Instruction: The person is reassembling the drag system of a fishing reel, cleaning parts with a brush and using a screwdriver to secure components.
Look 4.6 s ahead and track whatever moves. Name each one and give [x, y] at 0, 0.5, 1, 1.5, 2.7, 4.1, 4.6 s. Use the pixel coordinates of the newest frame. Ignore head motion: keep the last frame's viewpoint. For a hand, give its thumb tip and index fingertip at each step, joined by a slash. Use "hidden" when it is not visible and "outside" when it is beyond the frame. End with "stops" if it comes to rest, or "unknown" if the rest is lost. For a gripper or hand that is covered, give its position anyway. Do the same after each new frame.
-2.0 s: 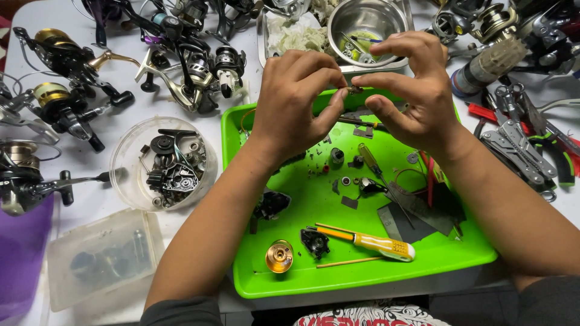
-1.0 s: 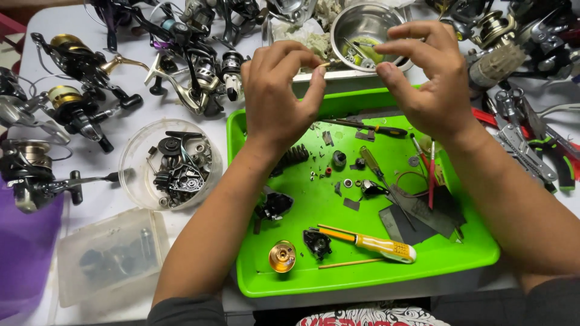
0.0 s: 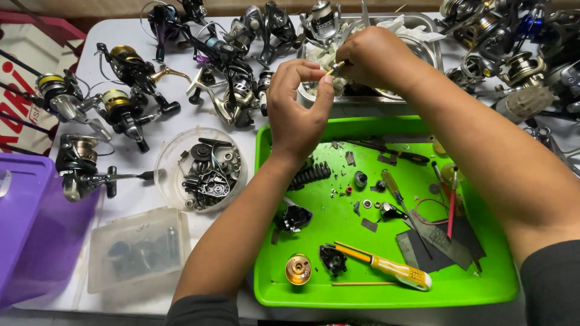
small brass pinion shaft with bearing: [334, 68] [338, 68] [373, 102] [376, 119] [455, 108] [464, 115] [439, 125]
black and silver reel body with foot: [294, 217] [294, 217] [294, 217] [294, 217] [294, 217] [398, 180] [388, 171]
left hand: [326, 79]/[323, 81] [328, 78]/[326, 80] [363, 104]/[358, 104] [375, 122]/[360, 117] [300, 181]/[329, 172] [369, 181]/[380, 176] [360, 163]/[362, 177]
right hand: [345, 70]/[347, 69] [352, 63]/[352, 65] [420, 48]/[430, 47] [373, 125]/[380, 116] [459, 113]/[462, 106] [469, 106]/[464, 103] [445, 118]/[441, 113]

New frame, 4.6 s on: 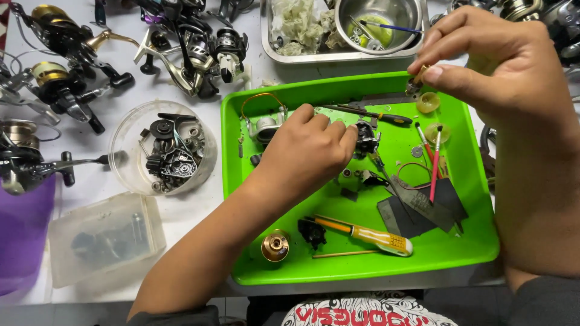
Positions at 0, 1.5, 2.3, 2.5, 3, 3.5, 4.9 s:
small brass pinion shaft with bearing: [416, 82] [371, 154] [369, 150] [375, 145] [372, 135] [392, 132] [373, 115]
black and silver reel body with foot: [362, 139] [366, 160] [365, 154] [369, 147] [370, 131] [377, 121] [350, 117]
left hand: [331, 132]/[334, 148] [346, 160]/[347, 156] [343, 151]/[349, 143] [341, 145]/[355, 133] [346, 131]/[355, 123] [368, 155]/[368, 83] [359, 143]/[358, 105]
right hand: [422, 73]/[418, 67] [378, 157]/[372, 149] [375, 152]/[370, 144] [379, 146]/[376, 125] [375, 145]/[371, 109] [396, 145]/[392, 99] [381, 114]/[386, 112]

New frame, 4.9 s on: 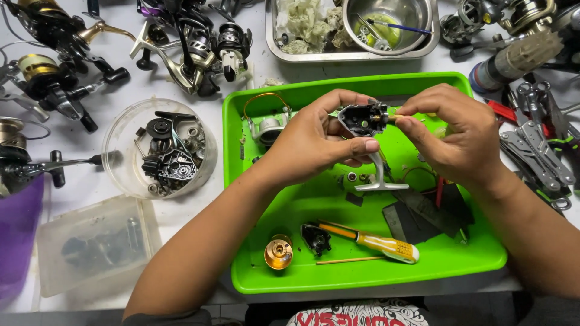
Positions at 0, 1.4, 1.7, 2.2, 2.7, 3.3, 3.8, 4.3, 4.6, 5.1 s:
left hand: [376, 148]/[373, 108] [374, 151]/[364, 118] [371, 148]/[363, 116] [372, 147]/[369, 114] stops
right hand: [397, 118]/[402, 116] [388, 128]/[388, 118] [389, 122]/[390, 121] [391, 122]/[395, 116] [390, 126]/[397, 119] [391, 120]/[395, 116] stops

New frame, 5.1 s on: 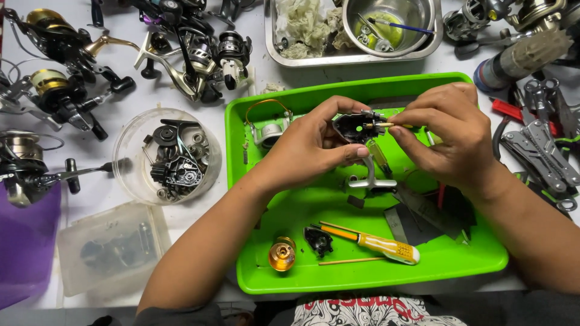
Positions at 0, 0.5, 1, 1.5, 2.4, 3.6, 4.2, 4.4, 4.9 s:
right hand: [389, 124]/[396, 121] [388, 124]/[395, 122] [386, 127]/[394, 124] [387, 129]/[393, 127] [387, 129]/[394, 127] [385, 129]/[394, 124] [386, 132]/[397, 128] stops

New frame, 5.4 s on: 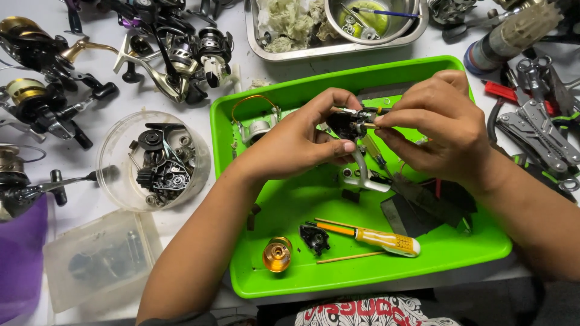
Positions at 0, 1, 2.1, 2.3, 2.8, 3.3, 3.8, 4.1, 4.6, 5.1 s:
left hand: [355, 145]/[357, 114] [357, 142]/[357, 111] [358, 146]/[369, 105] [358, 145]/[368, 105] [358, 147]/[367, 105] [359, 148]/[367, 106] [360, 150]/[368, 109] [361, 151]/[367, 107] [362, 152]/[368, 110] [365, 153]/[362, 113]

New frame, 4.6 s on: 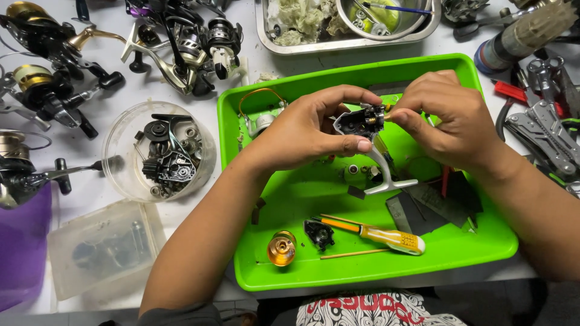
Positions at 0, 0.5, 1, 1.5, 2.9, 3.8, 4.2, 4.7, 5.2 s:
small brass pinion shaft with bearing: [381, 119] [377, 117] [375, 122] [369, 105] [355, 78] [352, 153] [349, 152] [350, 152] [350, 160]
black and silver reel body with foot: [359, 123] [360, 124] [361, 128] [357, 113] [365, 102] [374, 151] [372, 151] [371, 153] [372, 166]
left hand: [371, 146]/[378, 104] [374, 147]/[372, 107] [378, 155]/[370, 116] [375, 139]/[365, 95] [359, 109]/[355, 72] [352, 153]/[354, 146] [350, 155]/[346, 150] [346, 152]/[348, 148] [352, 159]/[346, 153]
right hand: [390, 114]/[392, 119] [386, 117]/[387, 114] [383, 126]/[385, 119] [406, 100]/[402, 81] [445, 61]/outside [366, 80]/[346, 69] [361, 86]/[343, 76] [363, 84]/[343, 75] [366, 103]/[346, 87]

